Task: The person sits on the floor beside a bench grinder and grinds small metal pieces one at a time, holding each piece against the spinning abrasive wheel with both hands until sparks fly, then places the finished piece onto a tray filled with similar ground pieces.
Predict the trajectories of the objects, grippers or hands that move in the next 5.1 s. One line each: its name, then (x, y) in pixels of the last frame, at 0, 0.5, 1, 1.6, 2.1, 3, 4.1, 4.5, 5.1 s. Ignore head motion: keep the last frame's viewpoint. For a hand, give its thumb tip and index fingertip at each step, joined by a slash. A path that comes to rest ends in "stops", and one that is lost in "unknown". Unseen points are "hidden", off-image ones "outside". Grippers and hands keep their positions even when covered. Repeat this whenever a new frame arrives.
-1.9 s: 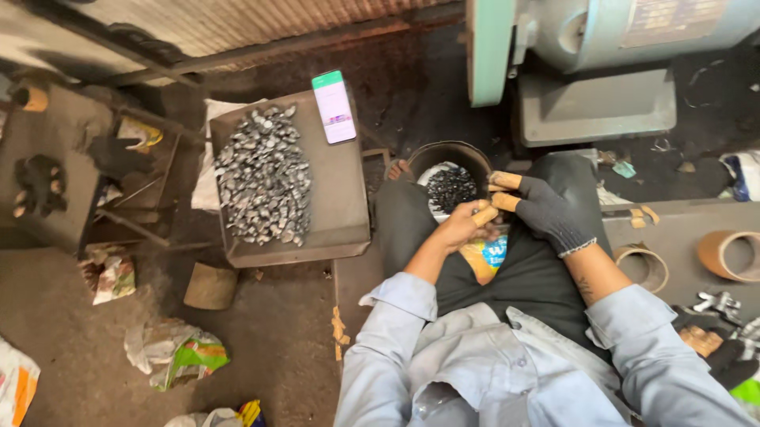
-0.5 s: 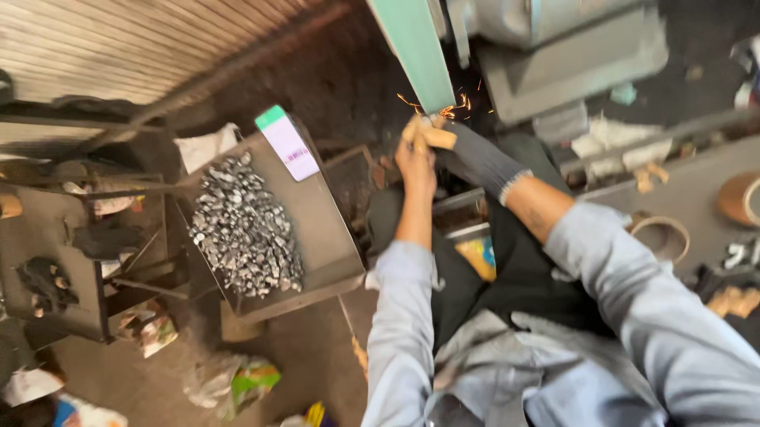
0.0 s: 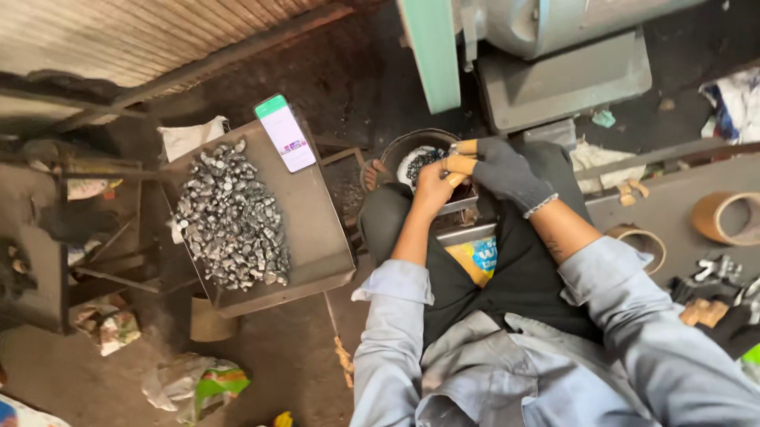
small metal piece: (446, 172) (440, 128) (442, 137) (420, 141) hidden hidden hidden hidden hidden
small metal piece: hidden hidden hidden hidden (479, 181) (456, 162) (444, 119) (452, 123) (433, 118)
left hand: (467, 166)/(463, 158) (452, 147)/(450, 141) (436, 147)/(439, 141) (405, 134)/(412, 130) (475, 175)/(483, 180) (452, 172)/(448, 161) (462, 138)/(463, 132) (460, 139)/(453, 131) (424, 104)/(419, 94)
right hand: (450, 159)/(448, 156) (440, 129)/(441, 129) (450, 140)/(438, 140) (428, 175)/(430, 156) (477, 164)/(459, 164) (458, 173)/(460, 153) (449, 127)/(448, 138) (443, 133)/(453, 126) (428, 137)/(418, 124)

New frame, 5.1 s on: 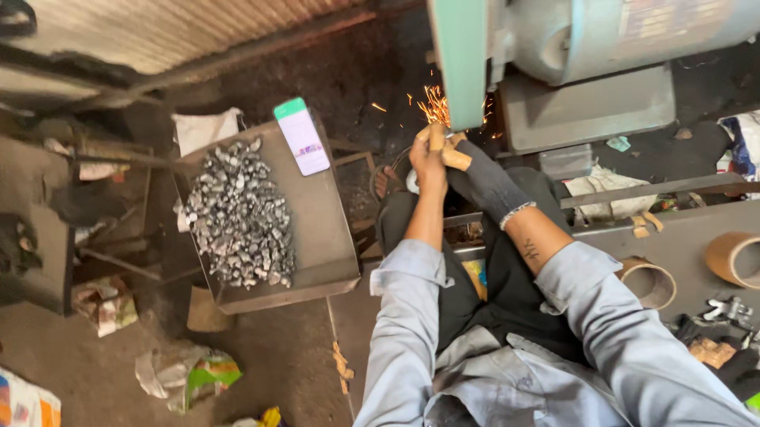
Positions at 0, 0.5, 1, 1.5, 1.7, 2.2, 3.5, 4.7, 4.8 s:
small metal piece: hidden hidden (451, 181) (465, 138) (461, 139) (491, 181) (464, 137) (421, 165) hidden
left hand: (441, 120)/(437, 110) (282, 201)/(272, 192) (461, 198)/(455, 184) (464, 145)/(471, 145) (457, 142)/(461, 136) (470, 193)/(463, 177) (474, 155)/(477, 149) (379, 175)/(378, 165) (310, 190)/(309, 189)
right hand: (443, 154)/(433, 140) (434, 211)/(437, 180) (459, 182)/(448, 182) (458, 158)/(454, 152) (446, 152)/(445, 150) (479, 187)/(481, 170) (461, 144)/(463, 151) (440, 191)/(445, 162) (444, 206)/(450, 184)

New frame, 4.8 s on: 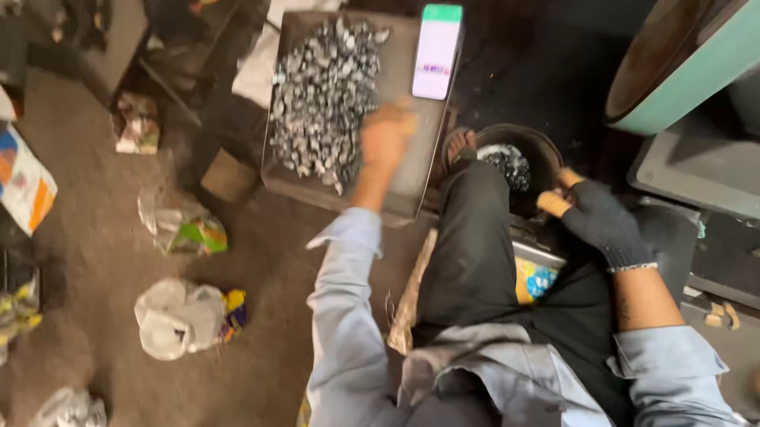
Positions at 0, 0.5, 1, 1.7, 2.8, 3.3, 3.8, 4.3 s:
small metal piece: hidden hidden (578, 216) (604, 144) hidden hidden hidden hidden
left hand: (415, 114)/(413, 111) (427, 104)/(424, 91) (568, 234)/(580, 229) (606, 144)/(614, 148) (495, 105)/(477, 77) (550, 264)/(553, 239) (558, 261)/(551, 250) (559, 232)/(556, 208)
right hand: (539, 199)/(554, 181) (523, 198)/(521, 184) (590, 226)/(578, 212) (592, 148)/(589, 154) (534, 223)/(537, 209) (547, 234)/(550, 225) (543, 258)/(549, 248) (559, 211)/(557, 205)

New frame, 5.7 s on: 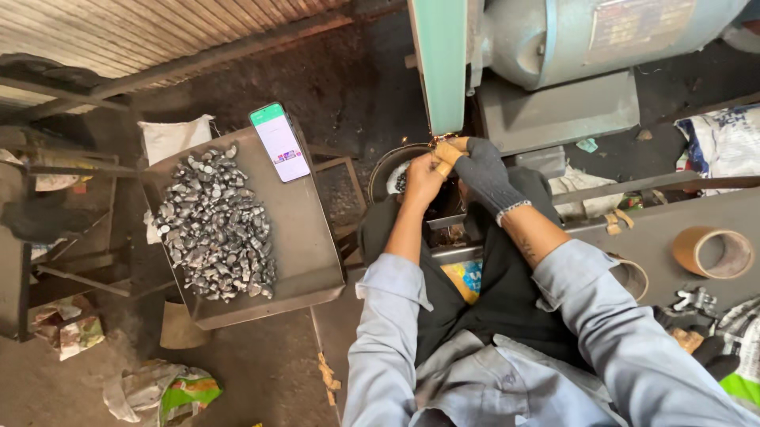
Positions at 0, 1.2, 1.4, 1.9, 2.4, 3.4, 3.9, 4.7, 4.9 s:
small metal piece: (437, 142) (403, 165) (417, 185) hidden hidden hidden hidden hidden hidden
left hand: (453, 157)/(451, 154) (404, 171)/(391, 154) (420, 204)/(400, 181) (438, 279)/(447, 279) (456, 282)/(448, 257) (446, 319)/(464, 278) (423, 280)/(430, 238) (285, 152)/(264, 125) (291, 137)/(275, 117)
right hand: (440, 147)/(440, 153) (420, 201)/(402, 156) (428, 211)/(419, 182) (457, 306)/(447, 292) (438, 318)/(421, 294) (475, 383)/(411, 320) (427, 342)/(407, 307) (426, 244)/(432, 233) (424, 245)/(424, 234)

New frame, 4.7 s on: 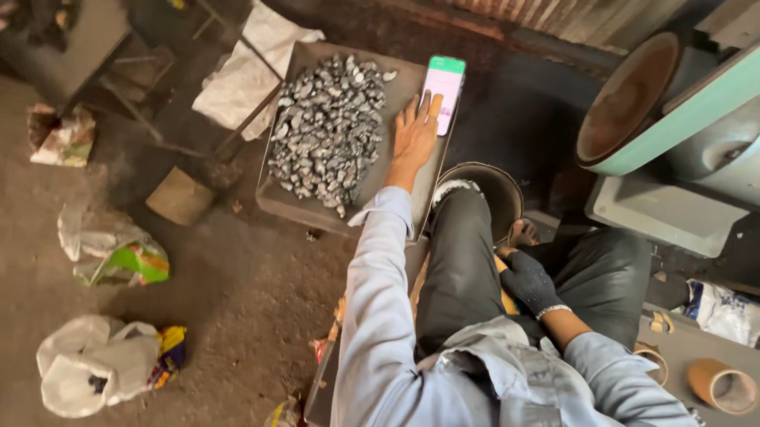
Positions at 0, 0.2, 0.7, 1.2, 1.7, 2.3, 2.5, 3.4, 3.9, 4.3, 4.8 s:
small metal piece: hidden hidden hidden hidden (457, 202) (544, 253) (550, 250) (586, 213) (568, 203) (560, 190) (566, 182)
left hand: (437, 116)/(441, 84) (452, 107)/(450, 83) (380, 188)/(387, 173) (393, 172)/(393, 165) (462, 212)/(459, 197) (536, 237)/(538, 223) (535, 247)/(544, 243) (568, 213)/(570, 218) (564, 209)/(566, 188) (553, 206)/(552, 189) (573, 200)/(567, 199)
right hand: (496, 261)/(500, 255) (496, 261)/(496, 252) (493, 256)/(494, 249) (490, 256)/(490, 246) (505, 241)/(501, 227) (541, 258)/(556, 237) (549, 257)/(551, 240) (569, 217)/(585, 203) (580, 200)/(562, 198) (555, 204)/(552, 187) (577, 184)/(569, 186)

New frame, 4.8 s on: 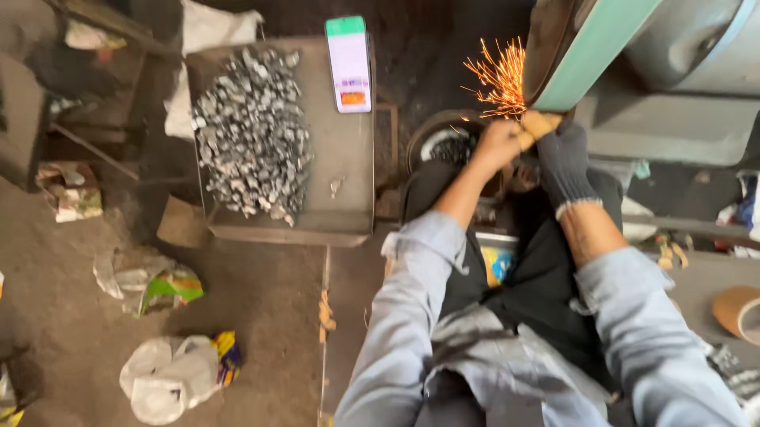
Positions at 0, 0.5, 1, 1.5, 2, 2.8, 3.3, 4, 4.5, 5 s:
small metal piece: (524, 119) (526, 136) (501, 111) hidden hidden hidden hidden hidden hidden hidden
small metal piece: (336, 186) (336, 186) (336, 186) (384, 176) (528, 197) (531, 123) (513, 117) (489, 110) (528, 121) (537, 127)
left hand: (539, 136)/(534, 135) (532, 141)/(532, 126) (496, 108)/(491, 90) (395, 180)/(383, 154) (505, 201)/(511, 188) (514, 136)/(525, 139) (504, 178)/(502, 175) (482, 119)/(482, 106) (525, 138)/(525, 140) (518, 140)/(523, 127)
right hand: (531, 120)/(526, 123) (539, 133)/(526, 134) (497, 149)/(492, 118) (458, 205)/(463, 171) (531, 211)/(526, 190) (517, 150)/(512, 143) (528, 186)/(546, 151) (482, 161)/(484, 125) (526, 125)/(517, 132) (528, 132)/(520, 131)

